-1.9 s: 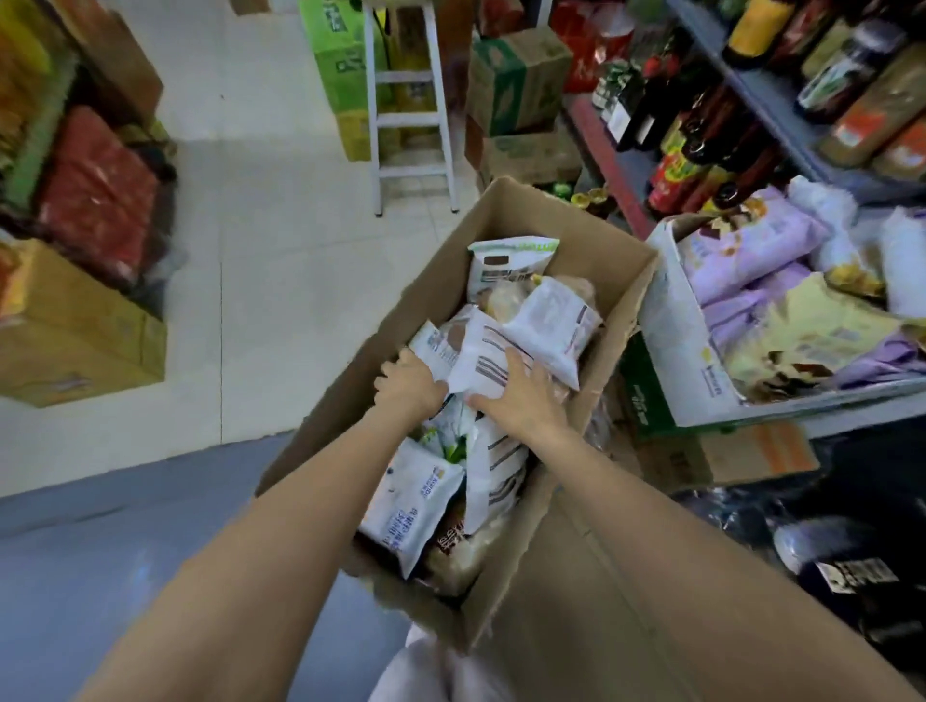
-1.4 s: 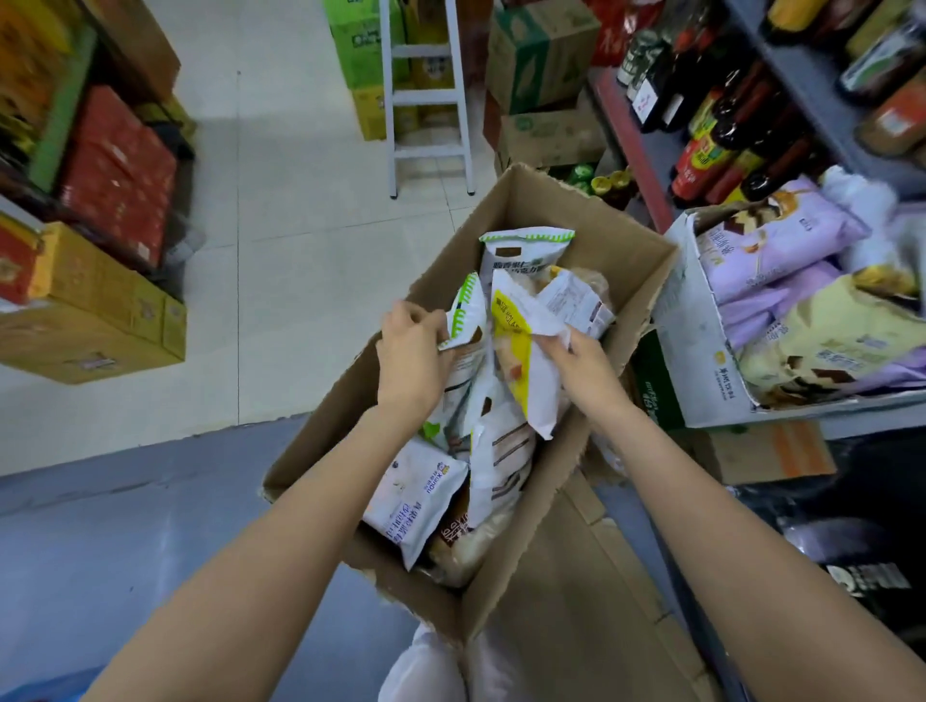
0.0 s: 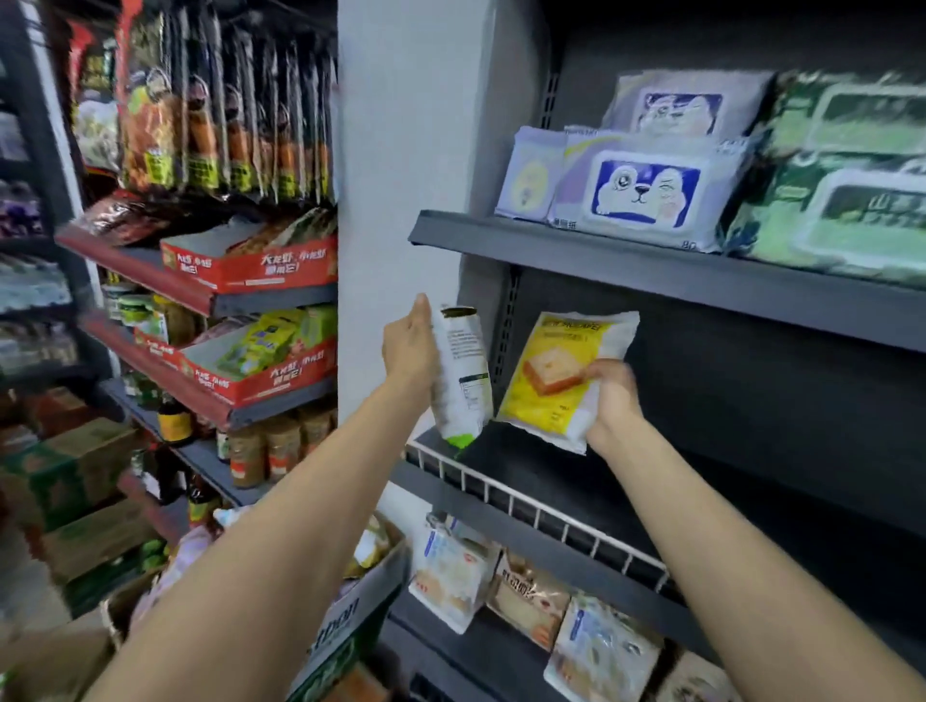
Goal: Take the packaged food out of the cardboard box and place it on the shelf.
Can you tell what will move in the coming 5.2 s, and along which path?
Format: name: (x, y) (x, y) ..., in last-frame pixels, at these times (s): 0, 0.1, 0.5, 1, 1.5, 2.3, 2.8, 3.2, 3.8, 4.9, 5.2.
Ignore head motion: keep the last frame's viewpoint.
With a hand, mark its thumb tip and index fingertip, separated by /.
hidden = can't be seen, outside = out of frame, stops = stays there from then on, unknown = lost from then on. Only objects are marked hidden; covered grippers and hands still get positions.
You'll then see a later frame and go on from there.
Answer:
yellow and white toast packet: (564, 376) (559, 375) (520, 347) (515, 355) (503, 318) (517, 352) stops
white and green chocolate bread packet: (460, 373) (466, 376) (449, 358) (452, 358) (569, 367) (596, 379) (589, 380) (583, 379) (611, 377) stops
left hand: (419, 296)/(438, 332) (426, 301)/(446, 333) (422, 291)/(438, 322) (425, 296)/(452, 320) (540, 342)/(549, 316) (546, 395)/(555, 329) (534, 375)/(553, 328) (531, 367)/(541, 329) (244, 486)/(238, 502) outside outside
right hand: (571, 360)/(564, 359) (556, 337)/(571, 362) (532, 329)/(546, 329) (531, 333)/(570, 339) (579, 362)/(581, 344) (625, 398)/(621, 335) (593, 373)/(581, 330) (587, 378)/(583, 328) (290, 480)/(280, 483) outside outside

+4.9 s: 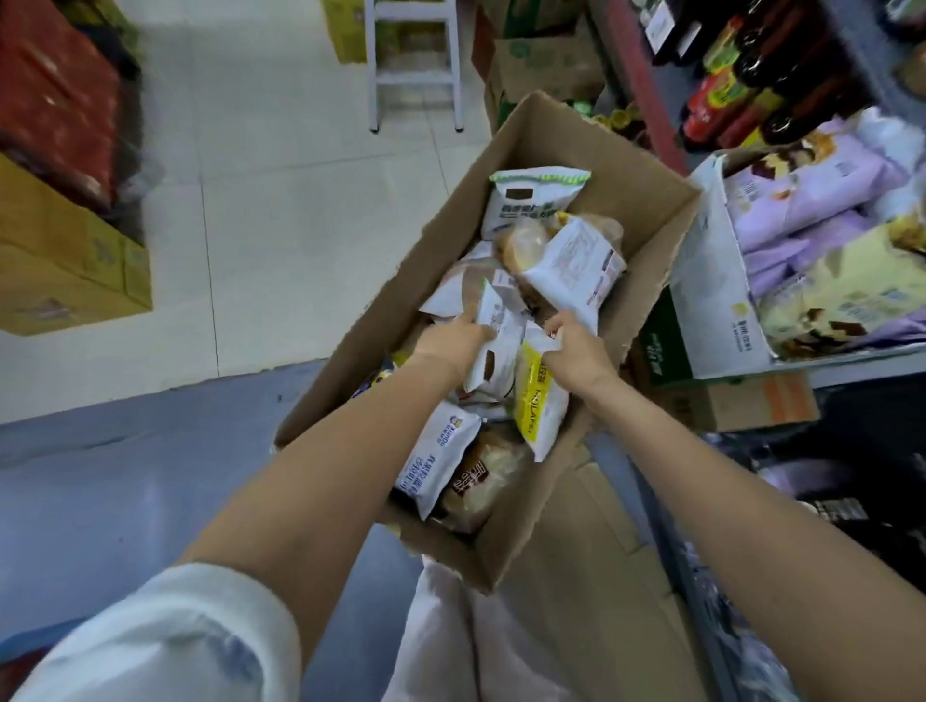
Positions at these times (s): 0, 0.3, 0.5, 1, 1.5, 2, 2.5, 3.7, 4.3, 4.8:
yellow and white toast packet: (540, 391) (583, 335) (675, 283) hidden hidden hidden hidden hidden hidden hidden
white and green chocolate bread packet: (495, 344) (523, 352) (578, 320) outside hidden hidden hidden outside stops
white toast packet with cartoon face: (438, 453) (438, 453) (438, 453) (438, 453) (438, 453) (438, 453) (438, 453) (438, 453) (438, 453) (413, 449)
K17 pineapple bun packet: hidden hidden hidden hidden hidden hidden hidden hidden (513, 389) (450, 357)
left hand: (460, 345)/(491, 333) (524, 308)/(523, 296) (614, 271)/(616, 263) unknown
right hand: (551, 349)/(550, 328) (612, 295)/(605, 276) (715, 226)/(719, 197) unknown

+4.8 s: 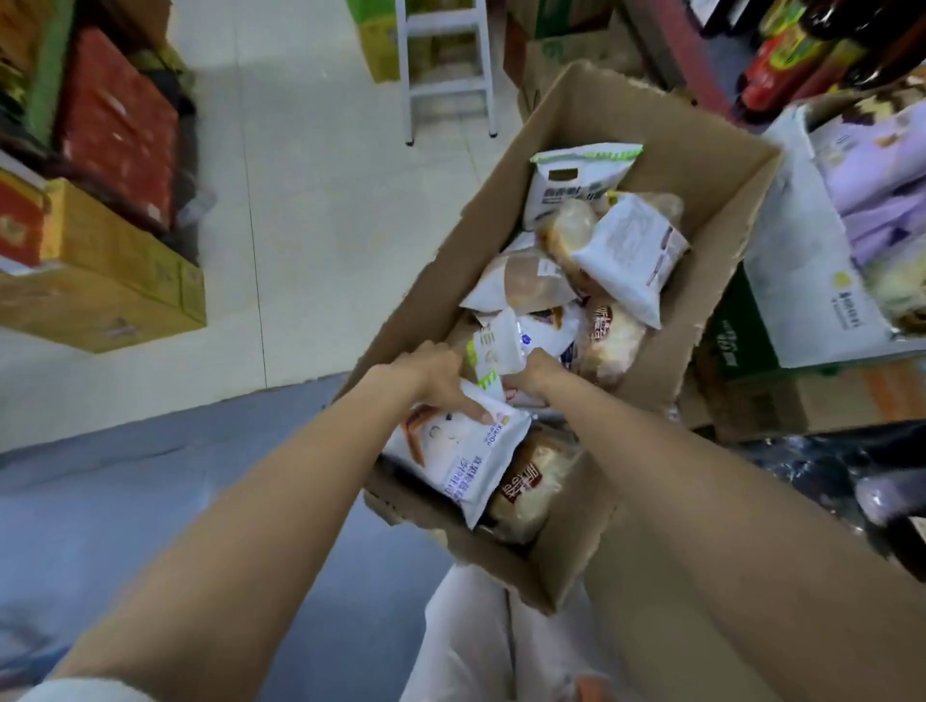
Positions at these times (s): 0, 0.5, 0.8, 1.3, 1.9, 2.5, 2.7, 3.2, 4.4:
white toast packet with cartoon face: (459, 446) (512, 355) (806, 213) hidden hidden hidden hidden hidden hidden
K17 pineapple bun packet: (495, 352) (571, 259) outside hidden hidden hidden hidden hidden hidden
left hand: (491, 421)/(466, 367) (505, 341)/(467, 329) (742, 208)/(665, 176) unknown
right hand: (492, 375)/(521, 367) (583, 282)/(608, 245) (892, 79)/outside unknown

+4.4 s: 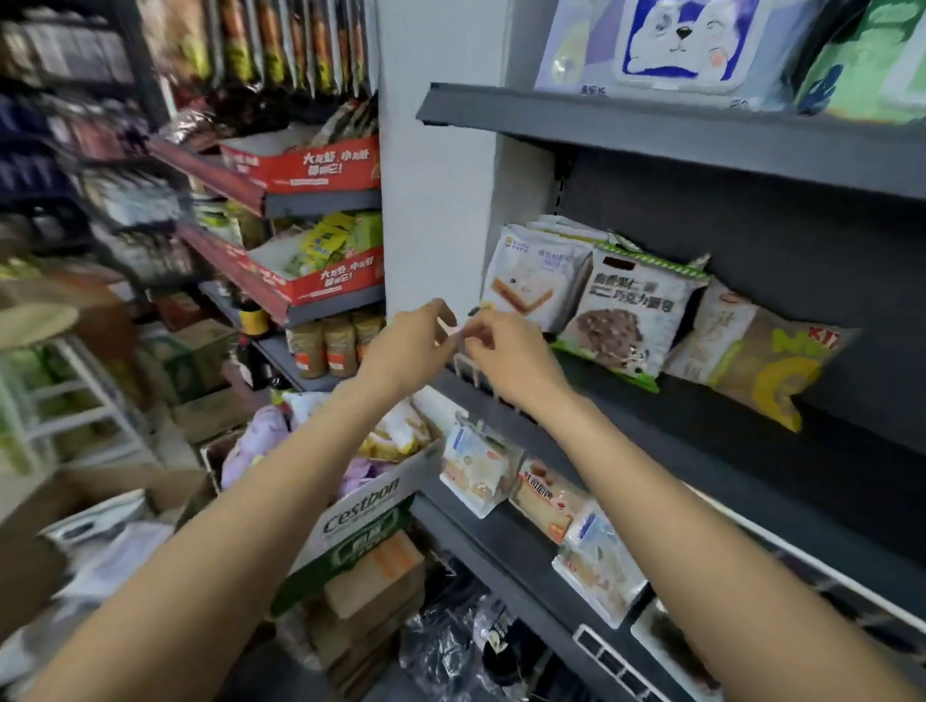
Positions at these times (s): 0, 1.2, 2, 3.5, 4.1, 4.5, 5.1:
K17 pineapple bun packet: hidden (23, 649) outside (798, 368) (849, 379) (811, 360) (811, 360)
K17 pineapple bun packet: hidden outside outside (655, 343) (712, 390) (716, 406) (759, 405)
left hand: (457, 334)/(452, 325) outside outside (612, 260)/(602, 262) (682, 294)/(692, 301) (747, 359)/(705, 324) (548, 344)/(548, 326)
right hand: (472, 336)/(458, 331) (69, 643)/(81, 643) outside (861, 333)/(844, 336) (886, 312)/(863, 291) (778, 395)/(823, 347) (604, 362)/(583, 347)

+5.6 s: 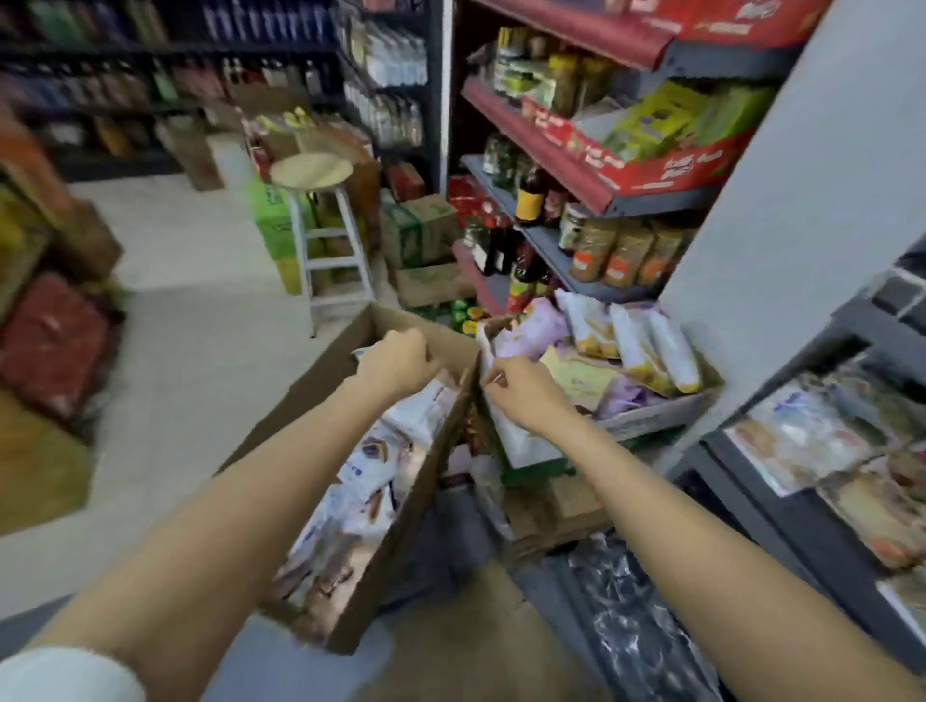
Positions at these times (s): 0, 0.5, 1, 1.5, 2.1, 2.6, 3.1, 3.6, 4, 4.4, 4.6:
white and blue Molafei blueberry toast packet: hidden (360, 454) (374, 454) (363, 393) (642, 291) outside outside outside stops
white salad toast packet: hidden (405, 393) (400, 395) (413, 360) (785, 230) outside outside outside stops
left hand: (436, 357)/(422, 370) (329, 429)/(325, 434) (354, 444)/(344, 449) (352, 355)/(364, 354) (674, 195)/(663, 190) outside outside outside outside (736, 226)/(729, 224) (538, 297)/(532, 305)
right hand: (492, 385)/(487, 392) (382, 434)/(385, 387) (407, 405)/(414, 383) (425, 354)/(424, 342) (794, 193)/(845, 180) outside outside outside outside (796, 221)/(771, 215) (576, 300)/(563, 307)

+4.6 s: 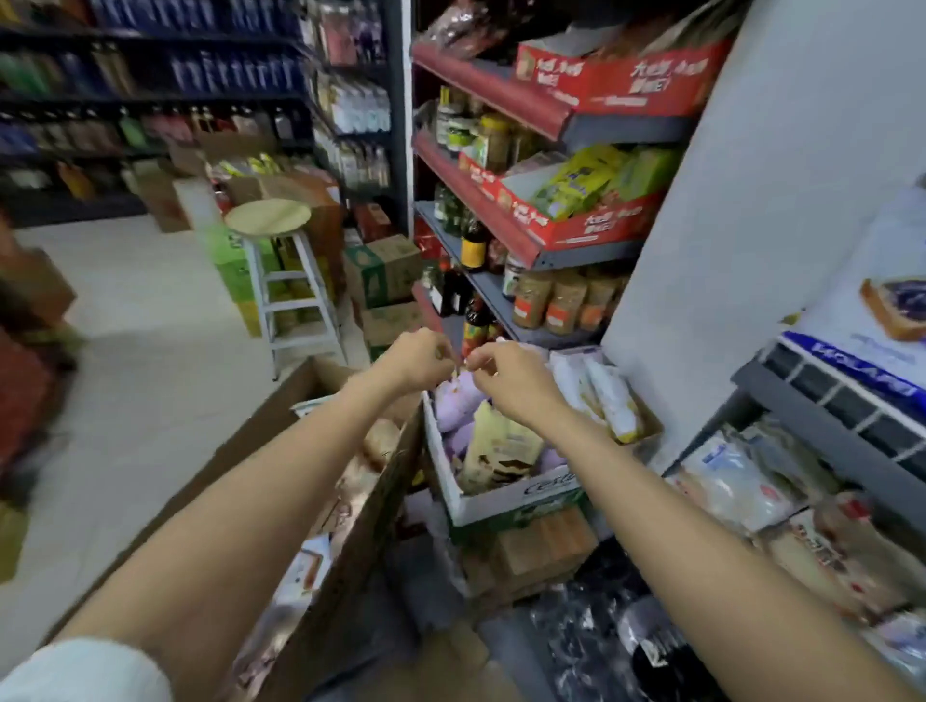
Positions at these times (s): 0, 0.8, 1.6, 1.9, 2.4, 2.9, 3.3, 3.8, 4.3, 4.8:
clear bag of round bread: hidden (326, 461) (319, 391) (441, 482) hidden hidden hidden outside hidden hidden
clear bag of round bread: hidden (358, 434) (317, 457) (404, 537) hidden hidden hidden hidden outside hidden
left hand: (450, 363)/(447, 369) (307, 450)/(323, 435) (324, 390)/(324, 395) (395, 415)/(404, 433) unknown
right hand: (481, 368)/(472, 374) (362, 438)/(381, 425) (353, 365)/(354, 369) (474, 445)/(528, 405) unknown

